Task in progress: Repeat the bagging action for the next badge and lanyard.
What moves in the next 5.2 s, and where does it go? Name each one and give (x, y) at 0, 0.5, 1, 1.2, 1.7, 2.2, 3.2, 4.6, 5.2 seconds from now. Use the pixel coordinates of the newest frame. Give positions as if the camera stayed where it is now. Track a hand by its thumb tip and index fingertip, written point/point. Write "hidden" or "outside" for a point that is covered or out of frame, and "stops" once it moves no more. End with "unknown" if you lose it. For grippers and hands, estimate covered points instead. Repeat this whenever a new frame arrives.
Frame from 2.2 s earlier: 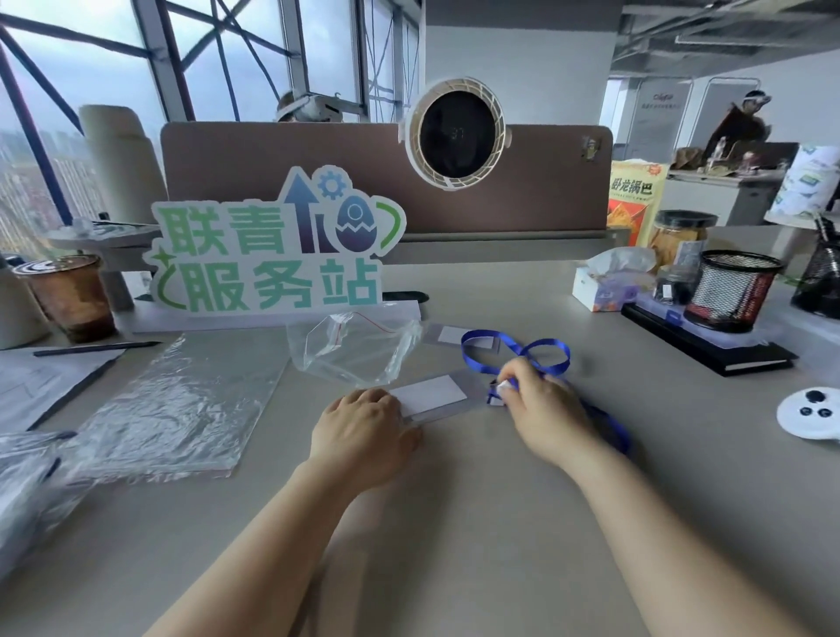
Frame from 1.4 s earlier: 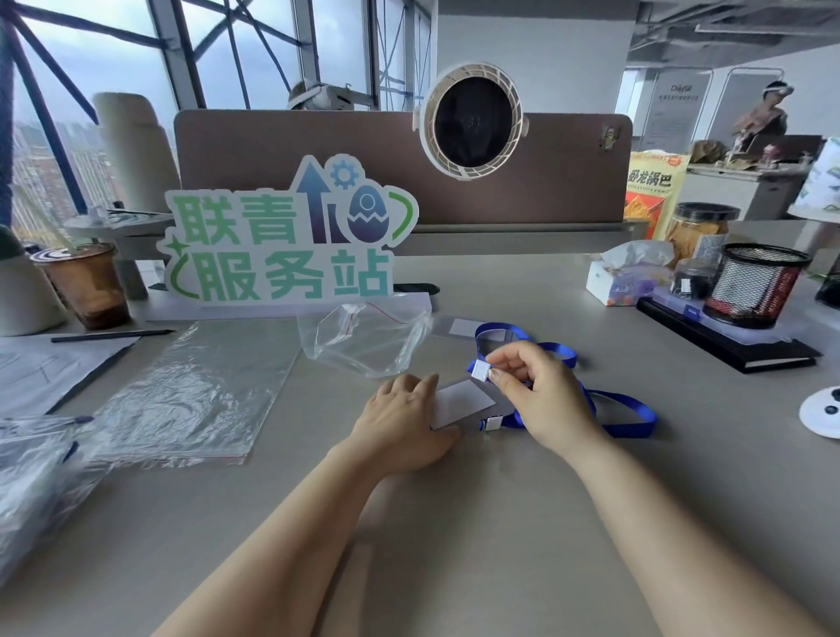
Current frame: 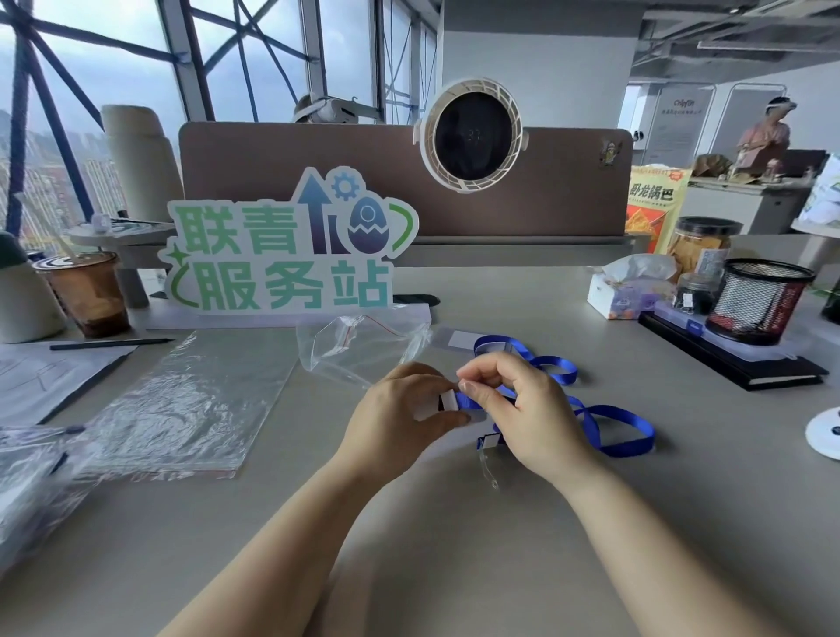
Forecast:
clear badge holder with white card: (453, 428) (440, 418) (445, 427) (450, 424) (414, 368) (429, 402) (424, 417) (380, 366) (377, 361)
blue lanyard: (520, 364) (489, 370) (488, 370) (488, 368) (500, 361) (487, 383) (475, 399) (425, 364) (421, 349)
blue lanyard: (600, 429) (600, 429) (600, 429) (600, 429) (600, 429) (507, 459) (520, 451) (500, 426) (517, 420)
left hand: (470, 415)/(459, 396) (433, 383)/(424, 388) (437, 399)/(438, 403) (443, 395)/(441, 395) (399, 342)/(396, 342) (422, 377)/(413, 370) (420, 388)/(413, 381) (361, 348)/(357, 343) (356, 345)/(352, 339)
right hand: (463, 383)/(460, 376) (491, 379)/(484, 374) (503, 368)/(500, 364) (505, 364)/(500, 362) (478, 387)/(462, 384) (470, 397)/(481, 386) (482, 380)/(470, 373) (488, 380)/(478, 373) (525, 391)/(520, 390)

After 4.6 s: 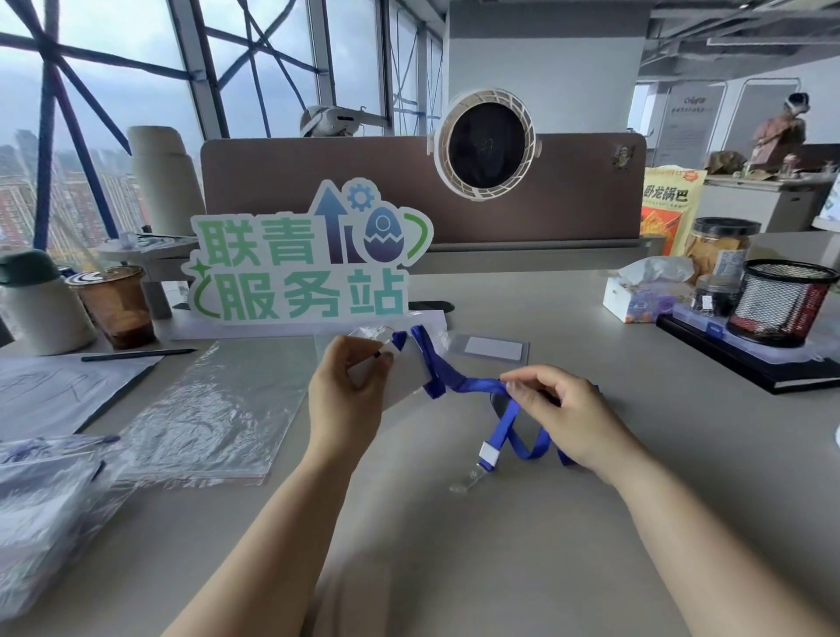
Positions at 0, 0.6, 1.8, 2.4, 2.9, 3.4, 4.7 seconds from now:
clear badge holder with white card: (402, 374) (398, 370) (419, 377) (456, 372) (393, 361) (435, 445) (442, 429)
blue lanyard: (446, 372) (441, 357) (488, 396) (480, 413) (459, 393) (479, 428) (480, 428)
blue lanyard: (525, 433) (539, 427) (558, 447) (545, 458) stops
left hand: (382, 356)/(379, 352) (378, 354)/(374, 348) (398, 359)/(392, 355) (433, 352)/(426, 347) (373, 342)/(364, 341) (441, 406)/(443, 401) (447, 395)/(441, 391)
right hand: (509, 386)/(499, 379) (545, 397)/(540, 396) (573, 374)/(570, 382) (443, 438)/(449, 372) (468, 402)/(470, 418) (482, 392)/(487, 393) (471, 402)/(486, 396)

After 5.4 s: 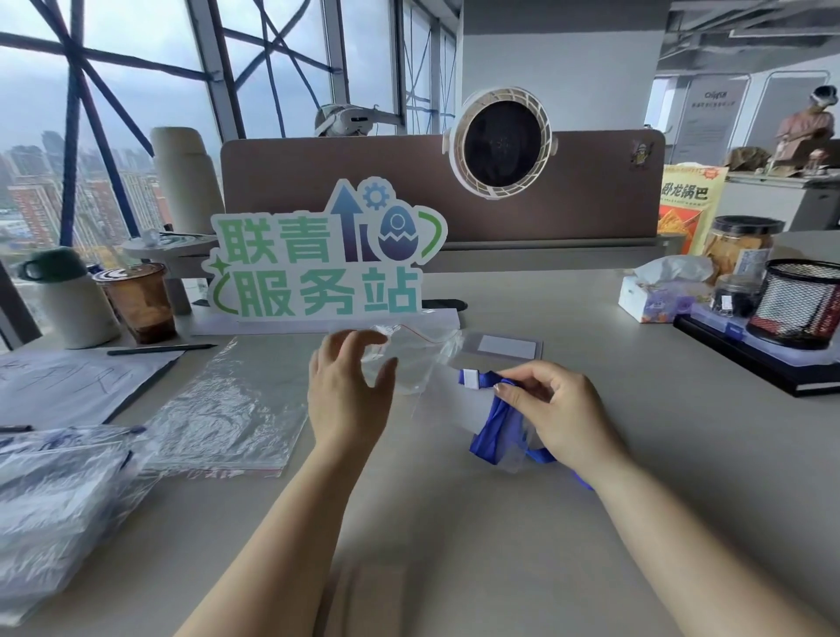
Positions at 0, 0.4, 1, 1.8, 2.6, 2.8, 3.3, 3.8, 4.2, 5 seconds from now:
clear badge holder with white card: (470, 411) (471, 408) (489, 377) (462, 396) (442, 324) (448, 339) (451, 346) (473, 347) (446, 373) (445, 285)
blue lanyard: (495, 423) (498, 426) (507, 401) (457, 409) (449, 354) (466, 371) (439, 388) (465, 377) (441, 411) (441, 303)
clear zip bag: (406, 355) (420, 350) (443, 358) (461, 377) (476, 292) (485, 298) (482, 294) (450, 263) (433, 288) (423, 217)
left hand: (392, 357)/(381, 335) (409, 360)/(407, 325) (449, 399)/(486, 337) (460, 435)/(450, 392) (384, 247)/(385, 255) (388, 244)/(385, 246) (376, 173)/(377, 179) (327, 119)/(339, 128) (316, 131)/(338, 140) (322, 123)/(324, 123)
right hand: (500, 387)/(493, 379) (499, 387)/(496, 381) (528, 364)/(544, 373) (544, 403)/(513, 382) (555, 223)/(546, 231) (569, 200)/(559, 207) (568, 161)/(564, 167) (554, 112)/(555, 101) (536, 153)/(535, 154) (527, 137)/(531, 133)

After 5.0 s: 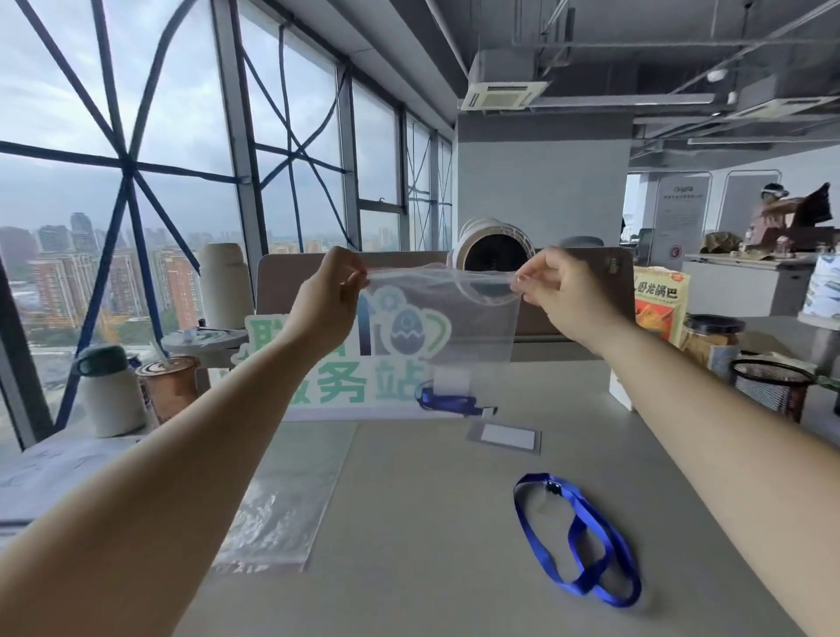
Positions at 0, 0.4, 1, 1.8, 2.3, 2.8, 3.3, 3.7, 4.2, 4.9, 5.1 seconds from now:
clear badge holder with white card: (451, 385) (453, 465) stops
blue lanyard: (448, 401) (441, 455) (430, 451) stops
clear zip bag: (436, 341) (446, 535) (451, 525) (445, 528) stops
left hand: (359, 271)/(359, 271) (361, 578)/(370, 577) (417, 554)/(410, 498) (434, 449)/(433, 427) (428, 453)/(423, 425) (434, 509)/(433, 470) (435, 610)/(437, 553) outside/(448, 601) outside/(450, 604) outside/(463, 602) outside/(462, 603)
right hand: (515, 281)/(518, 282) (533, 591)/(535, 593) (484, 534)/(483, 496) (456, 446)/(461, 434) (457, 457)/(460, 432) (458, 503)/(456, 470) (481, 608)/(467, 550) outside/(465, 594) outside/(465, 602) outside/(464, 597) outside/(463, 598)

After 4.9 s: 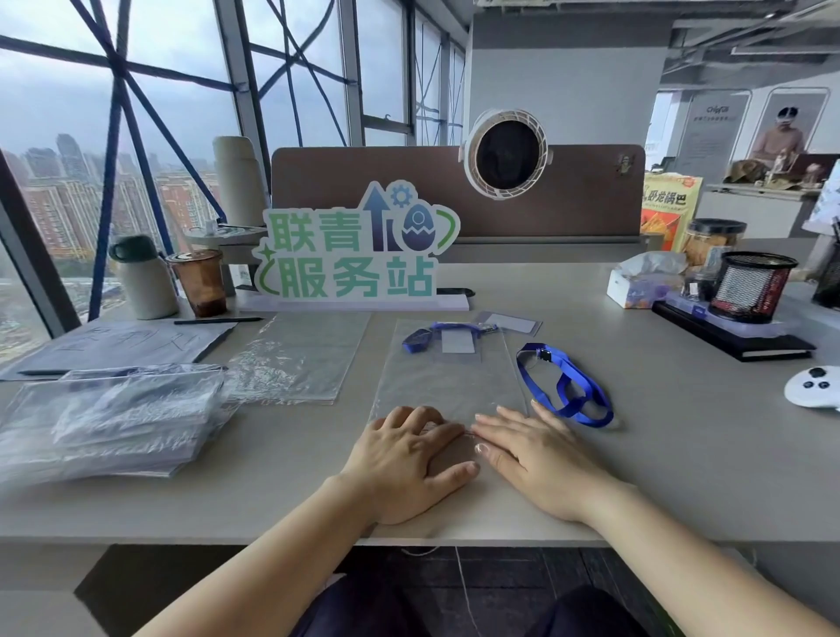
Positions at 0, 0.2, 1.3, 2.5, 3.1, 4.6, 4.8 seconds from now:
clear badge holder with white card: (457, 341) (457, 341) (457, 341) (469, 365) (469, 384) (200, 346) (127, 372)
blue lanyard: (434, 332) (434, 332) (434, 332) (445, 354) (452, 366) (195, 320) (135, 350)
clear zip bag: (449, 378) (449, 378) (454, 387) (461, 388) (463, 387) (237, 359) (170, 383)
left hand: (474, 464)/(465, 417) (471, 463)/(464, 418) (388, 445)/(388, 439) (425, 391)/(423, 372) (399, 394)/(402, 396) (87, 322)/(88, 327) (8, 356)/(14, 356)
right hand: (488, 444)/(466, 415) (484, 442)/(465, 414) (527, 453)/(520, 442) (502, 395)/(509, 393) (516, 391)/(525, 396) (263, 326)/(275, 323) (198, 348)/(208, 348)

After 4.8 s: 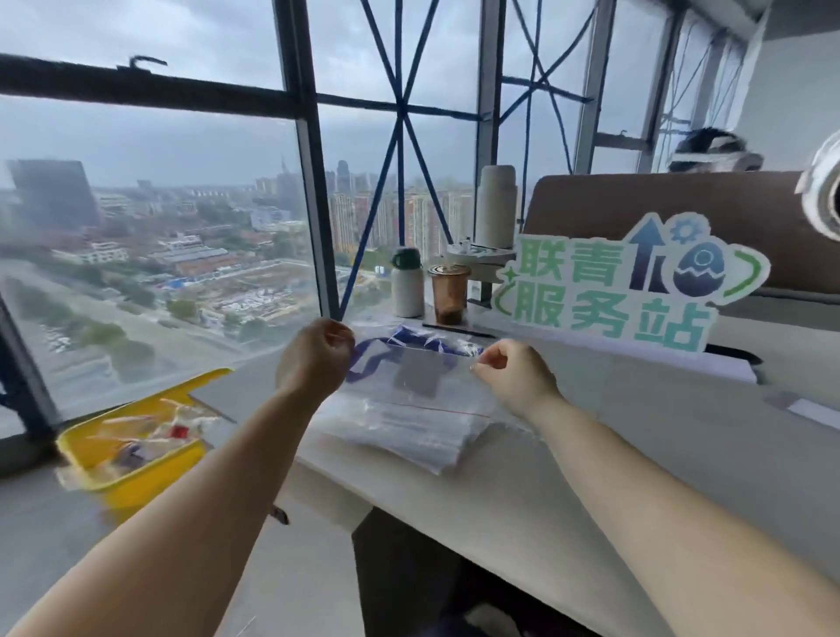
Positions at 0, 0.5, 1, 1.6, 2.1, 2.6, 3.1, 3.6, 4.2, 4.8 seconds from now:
clear badge holder with white card: (419, 372) (407, 386) (411, 387) hidden hidden hidden hidden hidden hidden hidden
blue lanyard: (404, 345) (410, 370) stops
clear zip bag: (417, 378) (414, 395) (401, 388) stops
clear zip bag: (547, 388) (547, 388) (621, 413) (739, 439) (742, 428) (722, 433) (713, 437) (724, 429) (696, 403) (696, 403)
clear badge holder with white card: (811, 411) (811, 411) (811, 411) (811, 411) (811, 411) (811, 411) (811, 411) (811, 411) (820, 422) (813, 509)
left hand: (352, 339)/(354, 340) (360, 353)/(342, 335) (598, 451)/(597, 427) (732, 486)/(741, 493) (767, 488)/(774, 493) (788, 497)/(801, 504) (778, 499)/(790, 512) (657, 404)/(666, 406) (693, 407)/(702, 376) outside
right hand: (471, 363)/(479, 365) (474, 374)/(488, 370) (669, 475)/(665, 455) (829, 521)/(825, 507) (821, 477)/(837, 493) (796, 495)/(795, 508) (798, 497)/(795, 518) outside (819, 436)/outside outside

